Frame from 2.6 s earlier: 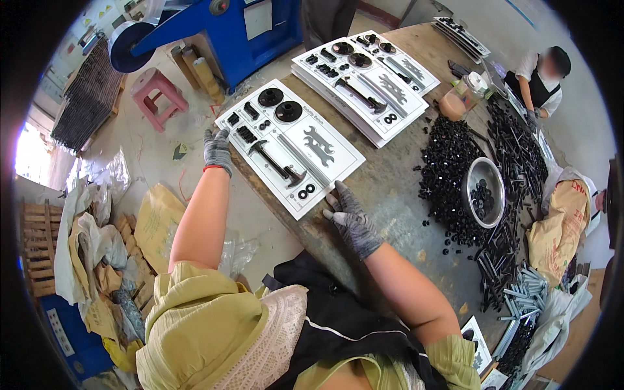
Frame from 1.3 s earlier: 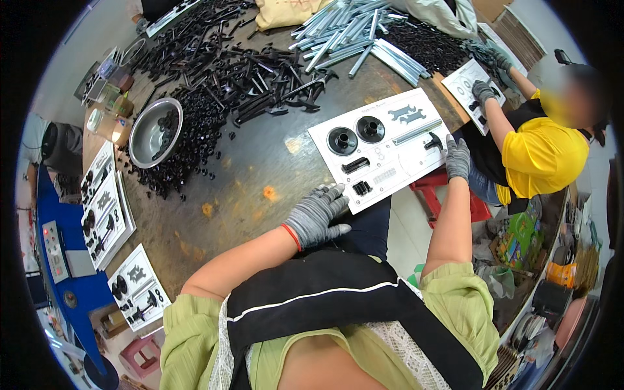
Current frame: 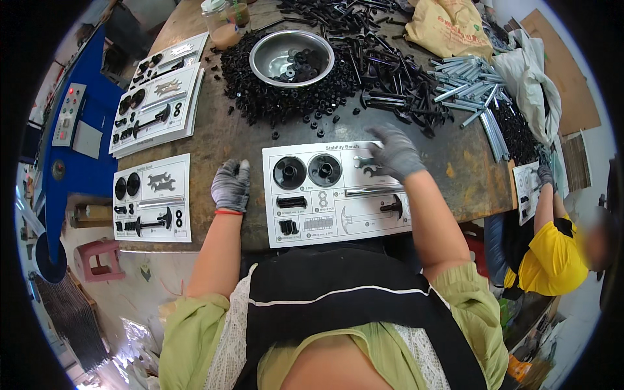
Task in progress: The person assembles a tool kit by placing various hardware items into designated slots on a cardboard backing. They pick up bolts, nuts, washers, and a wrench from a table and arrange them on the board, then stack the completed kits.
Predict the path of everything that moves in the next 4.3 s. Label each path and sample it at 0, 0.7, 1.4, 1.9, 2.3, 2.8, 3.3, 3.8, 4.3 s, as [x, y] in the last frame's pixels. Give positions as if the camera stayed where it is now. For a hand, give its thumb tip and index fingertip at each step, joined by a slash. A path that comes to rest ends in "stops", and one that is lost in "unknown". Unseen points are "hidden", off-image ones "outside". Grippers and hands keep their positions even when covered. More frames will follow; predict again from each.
pair of black nuts: hidden [324, 136] [326, 200] stops
long black T-bolt: hidden hidden hidden hidden hidden [362, 66] [390, 117] [372, 200] [375, 218]
left hand: [245, 164]/[241, 168] [250, 163]/[245, 170] [250, 162]/[245, 167] [249, 164]/[244, 168] [247, 166]/[242, 173] [246, 162]/[242, 166] [278, 165]/[268, 145] [360, 212]/[355, 199] [367, 224]/[358, 217]
right hand: [369, 144]/[370, 130] [335, 144]/[330, 130] [330, 205]/[324, 191] [324, 210]/[322, 190] [361, 101]/[373, 89] [355, 73]/[360, 80] [405, 140]/[404, 135] [388, 197]/[382, 199] [392, 212]/[389, 203]

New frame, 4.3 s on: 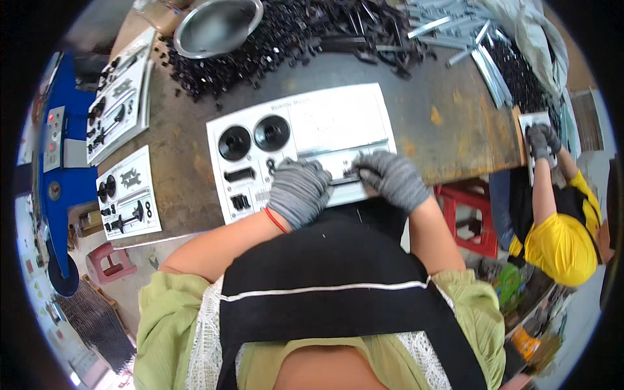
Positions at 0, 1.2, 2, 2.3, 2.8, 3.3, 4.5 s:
long black T-bolt: [339, 180] [327, 182] stops
pair of black washers: hidden hidden hidden hidden hidden [376, 121] [377, 138]
left hand: [332, 188]/[322, 180] [240, 35]/[238, 32] [228, 26]/[224, 23] [223, 28]/[220, 25] outside [266, 38]/[263, 30] [346, 147]/[340, 122]
right hand: [363, 172]/[360, 161] [403, 136]/[404, 134] [403, 137]/[405, 133] [407, 137]/[407, 134] [394, 111]/[395, 102] [379, 122]/[381, 117] [382, 137]/[382, 133]

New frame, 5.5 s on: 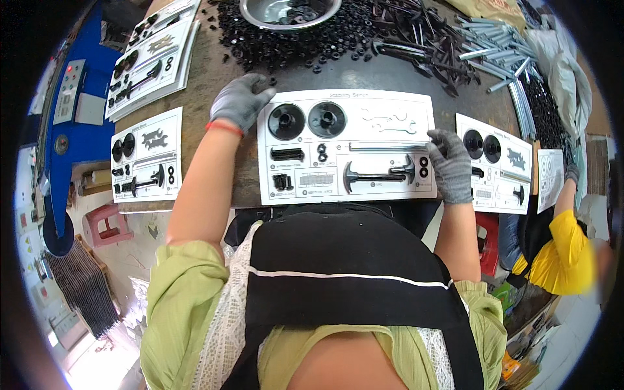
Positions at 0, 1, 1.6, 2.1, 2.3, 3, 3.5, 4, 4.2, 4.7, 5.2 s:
bunch of short black bolts: hidden [281, 78] [256, 82] [273, 86] [304, 135] [311, 183] [314, 179] [299, 182] stops
bunch of short black bolts: hidden hidden hidden hidden hidden hidden hidden hidden hidden [267, 64] [310, 147]
left hand: [274, 93]/[261, 82] [256, 91]/[251, 85] [237, 96]/[232, 94] [246, 91]/[238, 88] [259, 115]/[258, 110] [314, 191]/[308, 171] [316, 189]/[307, 171] [248, 94]/[246, 76] [245, 84]/[240, 77] [252, 62]/[244, 64] [312, 165]/[310, 153]
right hand: [425, 145]/[426, 132] [291, 81]/[287, 72] [276, 84]/[267, 73] [287, 84]/[292, 76] [317, 134]/[323, 125] [324, 187]/[322, 175] [326, 177]/[328, 170] [290, 86]/[279, 75] [264, 67]/[256, 64] [284, 63]/[287, 57] [332, 149]/[334, 141]

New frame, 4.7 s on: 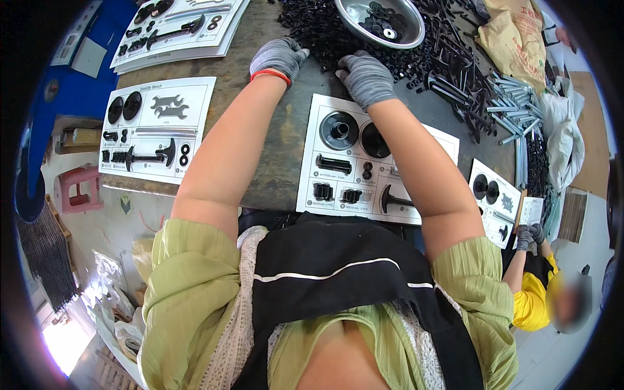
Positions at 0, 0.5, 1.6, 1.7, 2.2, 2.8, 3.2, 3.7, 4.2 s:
white hardware kit card: [380, 163] [380, 163] [380, 163] [380, 163] [379, 160] [372, 164] [352, 173] [308, 173] [284, 164]
bunch of short black bolts: [342, 66] [386, 172] [379, 206] [379, 206] [375, 217] stops
left hand: [306, 53]/[293, 52] [358, 181]/[356, 168] [363, 204]/[361, 180] [363, 203]/[361, 179] [362, 242]/[362, 222] [393, 249]/[393, 248] [340, 260]/[347, 236] [235, 223]/[237, 216] [198, 202]/[207, 193]
right hand: [341, 66]/[343, 61] [377, 169]/[378, 162] [372, 195]/[374, 187] [372, 195]/[374, 187] [441, 138]/[452, 128] [441, 178]/[451, 175] [418, 212]/[425, 210] [352, 249]/[354, 244] [367, 115]/[375, 101]

